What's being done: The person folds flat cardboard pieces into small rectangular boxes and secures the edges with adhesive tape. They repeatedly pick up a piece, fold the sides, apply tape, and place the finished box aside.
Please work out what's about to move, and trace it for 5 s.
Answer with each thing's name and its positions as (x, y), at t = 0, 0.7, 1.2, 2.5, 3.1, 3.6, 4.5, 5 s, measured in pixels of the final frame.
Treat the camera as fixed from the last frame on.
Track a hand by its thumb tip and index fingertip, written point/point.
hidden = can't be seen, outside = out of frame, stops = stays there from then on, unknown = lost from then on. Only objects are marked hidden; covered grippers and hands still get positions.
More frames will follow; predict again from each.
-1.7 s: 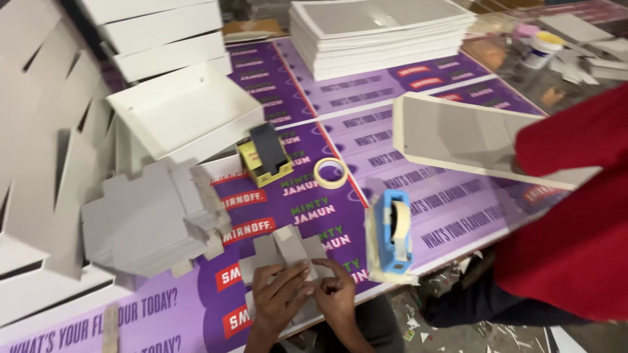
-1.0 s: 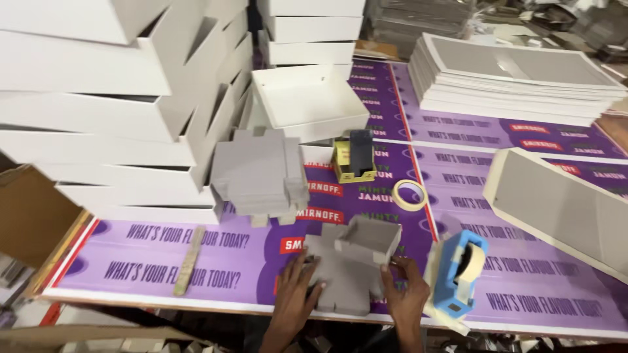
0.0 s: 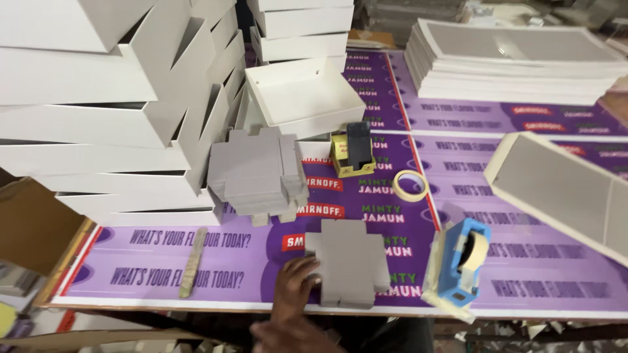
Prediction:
grey cardboard box blank: (346, 262) (357, 279) (336, 274) (350, 245) (351, 240) stops
left hand: (316, 277)/(317, 261) (342, 285)/(320, 256) (299, 259)/(320, 257) (361, 267)/(364, 257) (359, 268)/(360, 259) stops
right hand: (303, 324)/(299, 296) (367, 288)/(377, 270) (370, 320)/(385, 279) (363, 266)/(369, 250) (488, 284)/(489, 277) (467, 290)/(467, 298) (466, 306)/(508, 293) (474, 315)/(513, 301)

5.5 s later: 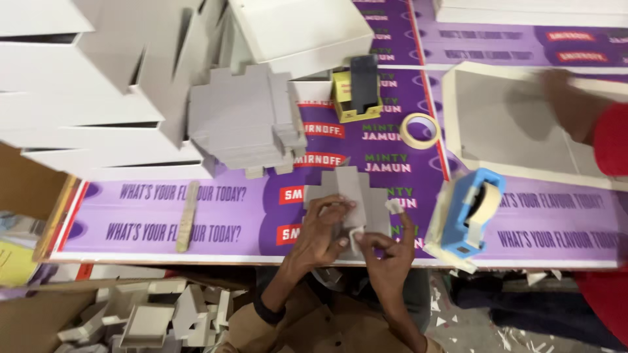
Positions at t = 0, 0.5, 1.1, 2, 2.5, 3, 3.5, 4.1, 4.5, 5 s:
grey cardboard box blank: (350, 204) (349, 201) (327, 205) (360, 200) (362, 200) (362, 195) (361, 263) (340, 199) (348, 200) (347, 194)
left hand: (350, 237)/(352, 209) (352, 232)/(357, 211) (318, 221)/(303, 214) (359, 225)/(359, 217) (362, 236)/(368, 220) (367, 227)/(373, 217) (353, 261)/(354, 217) (362, 222)/(348, 193) (359, 230)/(361, 208) (366, 223)/(368, 218)
right hand: (358, 239)/(382, 221) (359, 227)/(384, 204) (344, 240)/(391, 198) (385, 232)/(389, 220) (371, 228)/(395, 196) (362, 233)/(389, 206) (396, 261)/(399, 241) (492, 244)/(486, 239) (480, 236)/(479, 240) (477, 269)/(483, 268)

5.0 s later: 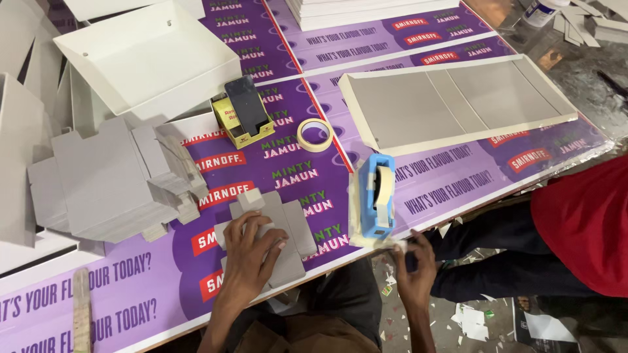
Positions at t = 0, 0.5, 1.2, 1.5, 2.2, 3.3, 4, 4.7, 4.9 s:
left hand: (282, 242)/(284, 235) (279, 243)/(278, 228) (273, 246)/(270, 237) (271, 245)/(268, 236) (271, 243)/(272, 230) (278, 243)/(276, 228) (273, 244)/(271, 227) (272, 243)/(271, 219) (262, 250)/(264, 229)
right hand: (394, 242)/(399, 239) (391, 215)/(424, 201) (291, 258)/(305, 223) (282, 244)/(321, 203) (282, 236)/(320, 202) (288, 235)/(327, 199) (290, 234)/(335, 194) (282, 241)/(302, 207) (265, 243)/(282, 205)

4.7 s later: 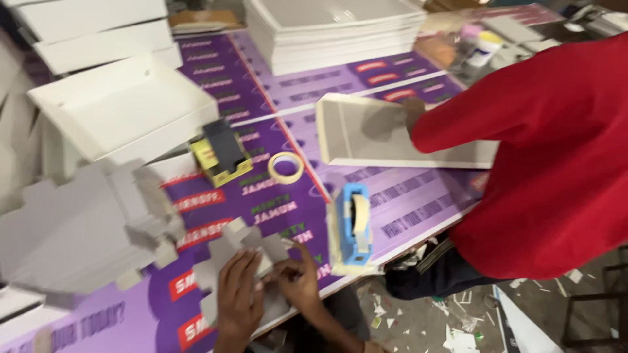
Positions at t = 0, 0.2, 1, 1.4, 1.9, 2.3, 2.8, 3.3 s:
grey cardboard box blank: (247, 250) (240, 256) (236, 268) (234, 272) (240, 268) (240, 266) (241, 265) (229, 264)
left hand: (256, 279)/(255, 255) (247, 288)/(248, 265) (237, 300)/(231, 289) (247, 298)/(245, 290) (254, 305)/(248, 280) (260, 297)/(259, 273) (266, 295)/(257, 276) (253, 294)/(240, 277)
right hand: (268, 277)/(286, 240) (250, 280)/(265, 239) (255, 304)/(253, 274) (282, 298)/(274, 287) (263, 288)/(278, 248) (263, 287)/(272, 250) (271, 287)/(278, 252) (284, 275)/(290, 248)

